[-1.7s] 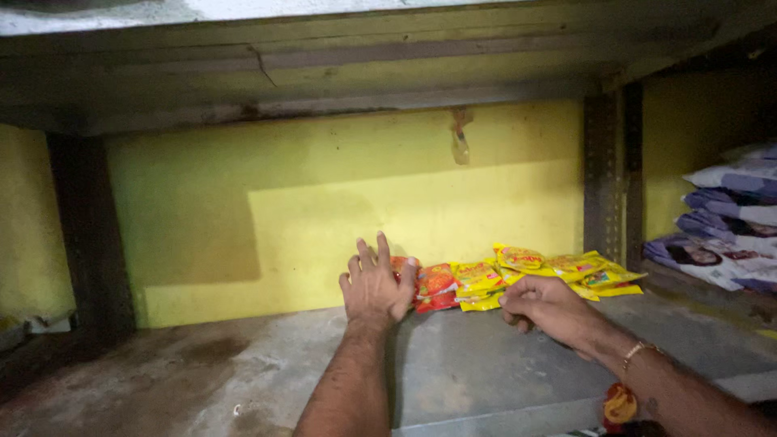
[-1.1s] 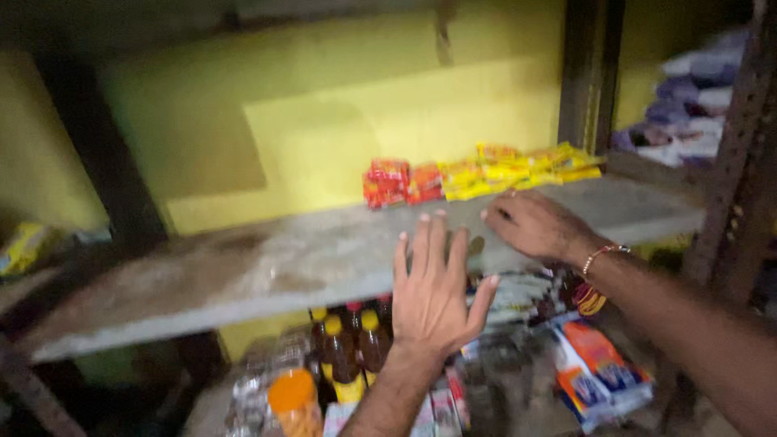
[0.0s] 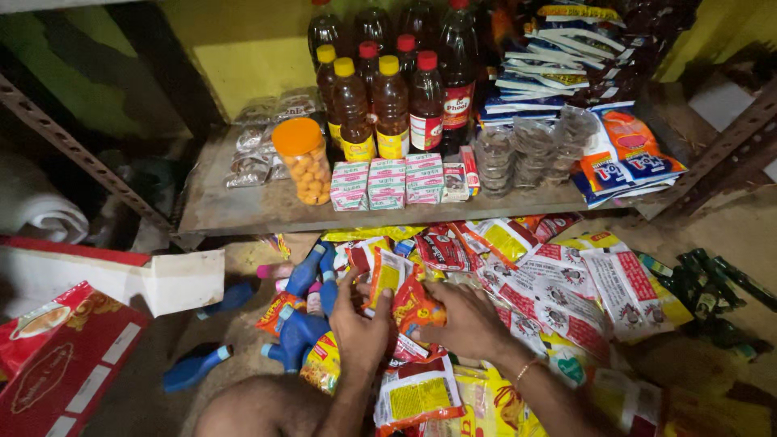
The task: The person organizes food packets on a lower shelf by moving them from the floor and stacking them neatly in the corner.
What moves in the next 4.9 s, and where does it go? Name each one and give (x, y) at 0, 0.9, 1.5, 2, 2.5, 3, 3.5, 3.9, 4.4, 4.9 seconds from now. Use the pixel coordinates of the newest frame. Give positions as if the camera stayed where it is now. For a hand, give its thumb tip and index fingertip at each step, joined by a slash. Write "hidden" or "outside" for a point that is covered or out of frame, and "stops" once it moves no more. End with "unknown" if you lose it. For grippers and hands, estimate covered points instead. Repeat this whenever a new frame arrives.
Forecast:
orange noodle packet: (419, 310) (453, 290) (453, 299) (480, 283) (497, 291) (506, 285) (507, 287) (505, 289) (495, 298) (512, 268)
yellow noodle packet: hidden hidden hidden (429, 254) (463, 269) (467, 274) (466, 278) (465, 277) (452, 290) (472, 272)
orange noodle packet: hidden hidden hidden hidden hidden hidden (392, 259) (399, 291) (422, 337) (434, 320)
orange noodle packet: hidden hidden hidden hidden hidden hidden hidden (428, 283) (427, 287) (417, 262)
white and yellow sachet with red edge: (388, 279) (371, 253) (371, 253) (371, 253) (371, 253) (371, 253) hidden hidden hidden hidden
left hand: (385, 294)/(359, 271) (429, 296)/(421, 267) (423, 284)/(411, 265) (415, 270)/(414, 256) (452, 276)/(450, 274) (417, 300)/(375, 248) (367, 266)/(365, 256) (386, 270)/(399, 264) (419, 282)/(429, 267) (412, 286)/(412, 265)
right hand: (418, 337)/(424, 281) (450, 292)/(457, 266) (438, 305)/(440, 286) (479, 271)/(472, 263) (500, 279)/(492, 260) (525, 265)/(497, 257) (525, 264)/(496, 254) (529, 270)/(502, 260) (502, 279)/(483, 266) (534, 243)/(502, 238)

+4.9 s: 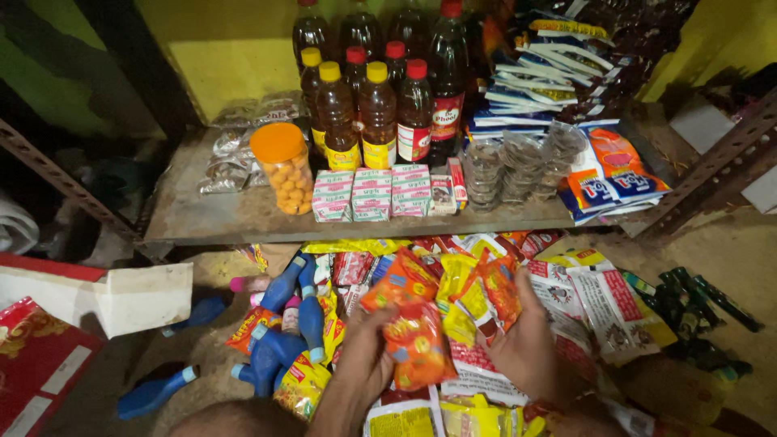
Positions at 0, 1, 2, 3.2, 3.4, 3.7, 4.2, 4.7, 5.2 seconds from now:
orange noodle packet: (500, 291) (508, 301) (522, 303) (461, 303) (449, 299) (454, 325) (451, 355) (462, 344) (411, 378)
yellow noodle packet: (459, 295) (463, 304) (483, 305) (393, 329) (380, 321) (386, 327) (382, 339) (383, 357) (375, 328)
orange noodle packet: (418, 346) (424, 360) (412, 326) (385, 308) (378, 300) (373, 296) (401, 292) (415, 286) (379, 288)
orange noodle packet: (401, 283) (427, 298) (456, 305) hidden hidden hidden hidden hidden hidden
left hand: (395, 309)/(395, 286) (393, 299)/(419, 297) (391, 311)/(383, 291) (420, 332)/(401, 282) (419, 330)/(399, 285) (403, 313)/(389, 281) (421, 342)/(410, 287) (379, 309)/(402, 294) (383, 304)/(367, 279)
right hand: (524, 267)/(490, 259) (485, 337)/(510, 299) (484, 336)/(510, 294) (466, 317)/(454, 298) (455, 301)/(445, 302) (462, 323)/(446, 296) (458, 342)/(446, 302) (460, 357)/(459, 322) (402, 352)/(396, 314)

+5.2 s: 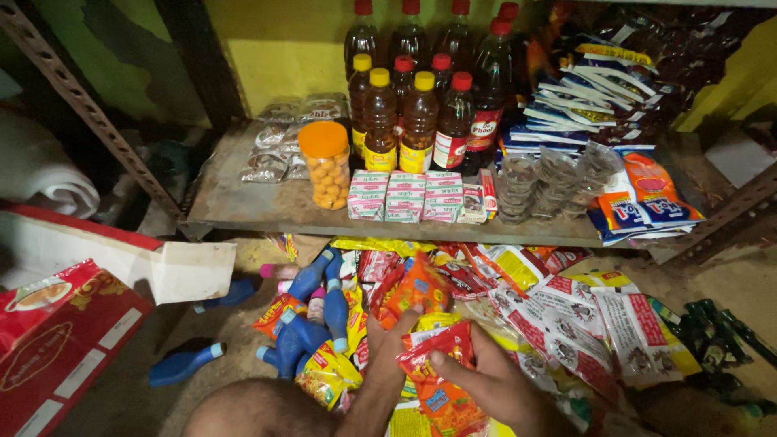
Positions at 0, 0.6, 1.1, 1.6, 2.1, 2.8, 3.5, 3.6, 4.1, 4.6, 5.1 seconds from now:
orange noodle packet: (444, 381) (502, 354) (503, 374) (503, 374) (503, 374) hidden hidden hidden hidden hidden hidden
yellow noodle packet: (437, 324) (463, 312) (463, 312) (479, 287) (419, 305) outside outside outside outside outside outside
orange noodle packet: (415, 291) (418, 301) (420, 322) (390, 310) (393, 323) outside outside outside outside outside outside
left hand: (418, 307)/(403, 282) (395, 319)/(422, 288) (413, 318)/(443, 301) (391, 314)/(409, 292) (413, 312)/(421, 293) (569, 25)/outside outside outside outside outside outside
right hand: (437, 355)/(431, 318) (495, 305)/(541, 281) (450, 295)/(451, 263) (472, 287)/(483, 263) (442, 331)/(420, 293) (594, 31)/outside outside outside outside outside outside

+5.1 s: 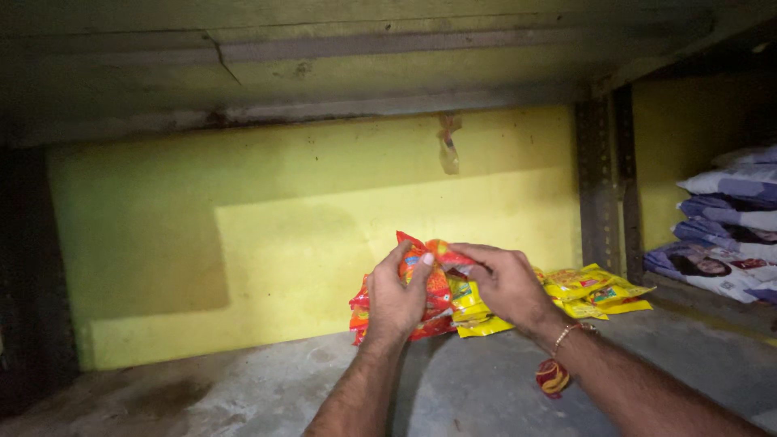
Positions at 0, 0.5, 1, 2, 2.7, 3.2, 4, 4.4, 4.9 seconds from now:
orange noodle packet: (416, 261) (375, 265) (398, 259) (380, 283) (388, 287) stops
orange noodle packet: (449, 255) (435, 286) stops
orange noodle packet: hidden hidden hidden (495, 260) (499, 266) (499, 266) (499, 266) (517, 268) (561, 248)
left hand: (427, 257)/(405, 242) (381, 253)/(376, 259) (403, 259)/(397, 250) (395, 283)/(370, 281) (378, 265)/(331, 283) (384, 260)/(359, 288) (387, 275)/(351, 290) (422, 248)/(382, 261) (455, 276)/(412, 272)
right hand: (470, 268)/(455, 246) (468, 271)/(460, 263) (437, 298)/(431, 253) (513, 263)/(504, 244) (490, 247)/(533, 231) (505, 243)/(543, 235) (570, 247)/(601, 269) (519, 280)/(524, 248) (587, 246)/(582, 239)

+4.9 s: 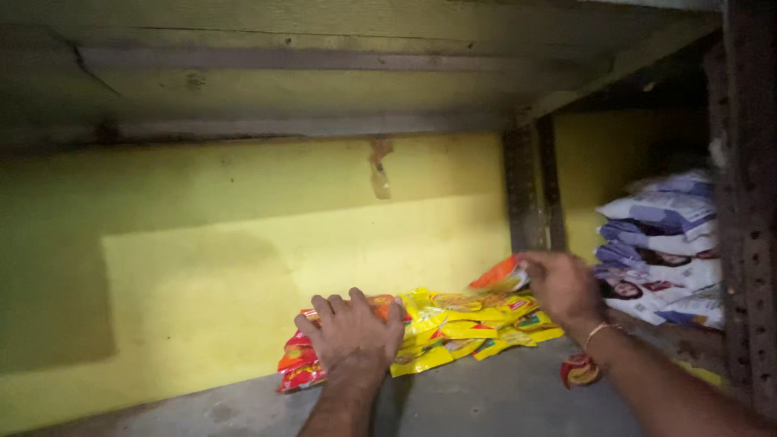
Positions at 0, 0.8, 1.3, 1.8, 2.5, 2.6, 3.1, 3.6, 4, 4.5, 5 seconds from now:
yellow noodle packet: (420, 306) (420, 306) (420, 306) (423, 308) (427, 312) (424, 308) (460, 280) (505, 278) stops
orange noodle packet: (311, 320) (311, 320) (311, 320) (311, 320) (311, 320) (311, 320) (311, 320) (311, 320) (311, 320) (304, 335) (432, 261)
orange noodle packet: (384, 308) (384, 308) (401, 297) (462, 284) (468, 308) (479, 302) stops
orange noodle packet: (499, 276) (488, 294) (536, 298) hidden hidden hidden hidden hidden hidden hidden hidden
left hand: (397, 308)/(354, 305) (427, 317)/(381, 299) (400, 315)/(380, 302) (436, 299)/(441, 261) (414, 329)/(410, 316) (408, 320)/(406, 305) (454, 298)/(441, 267) (412, 315)/(387, 301) (402, 320)/(373, 314) (379, 312)/(323, 294) (439, 279)/(409, 237)
right hand: (525, 271)/(521, 264) (491, 297)/(492, 282) (462, 322)/(453, 309) (469, 294)/(450, 254) (496, 301)/(485, 289) (491, 296)/(483, 281) (464, 291)/(451, 260) (526, 289)/(513, 275) (535, 289)/(523, 271) (525, 265)/(525, 251) (474, 280)/(473, 234)

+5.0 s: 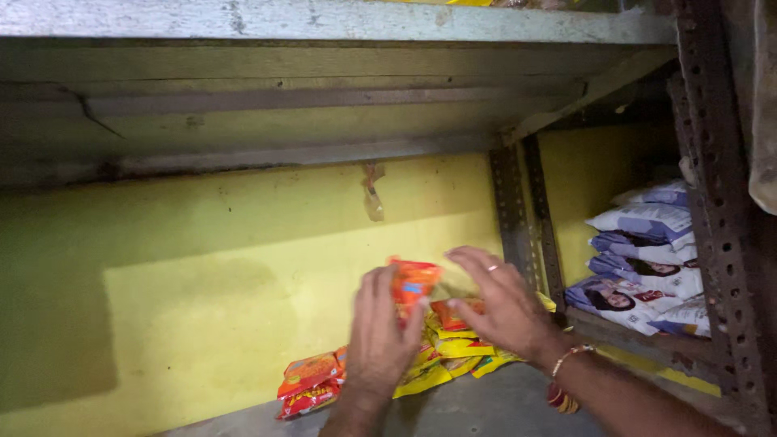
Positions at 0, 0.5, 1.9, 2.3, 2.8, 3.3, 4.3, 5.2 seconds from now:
orange noodle packet: (413, 284) (484, 273) (459, 301) stops
orange noodle packet: hidden hidden (396, 294) (442, 288) (491, 287) (487, 289) (487, 289) hidden
orange noodle packet: (311, 371) (311, 371) (311, 371) (311, 371) (311, 371) (291, 381) (471, 270) (459, 283)
yellow noodle packet: (409, 352) (409, 352) (409, 352) (409, 352) (409, 352) (409, 352) (417, 362) (400, 295)
left hand: (423, 300)/(394, 261) (384, 335)/(338, 308) (385, 316)/(386, 287) (423, 322)/(408, 287) (406, 327)/(371, 328) (344, 350)/(322, 342) (440, 382)/(408, 343) (385, 314)/(390, 295)
right hand: (456, 300)/(453, 256) (487, 289)/(505, 270) (468, 302)/(466, 270) (456, 303)/(457, 277) (515, 296)/(506, 275) (511, 290)/(519, 269) (492, 289)/(486, 253) (453, 304)/(459, 256)

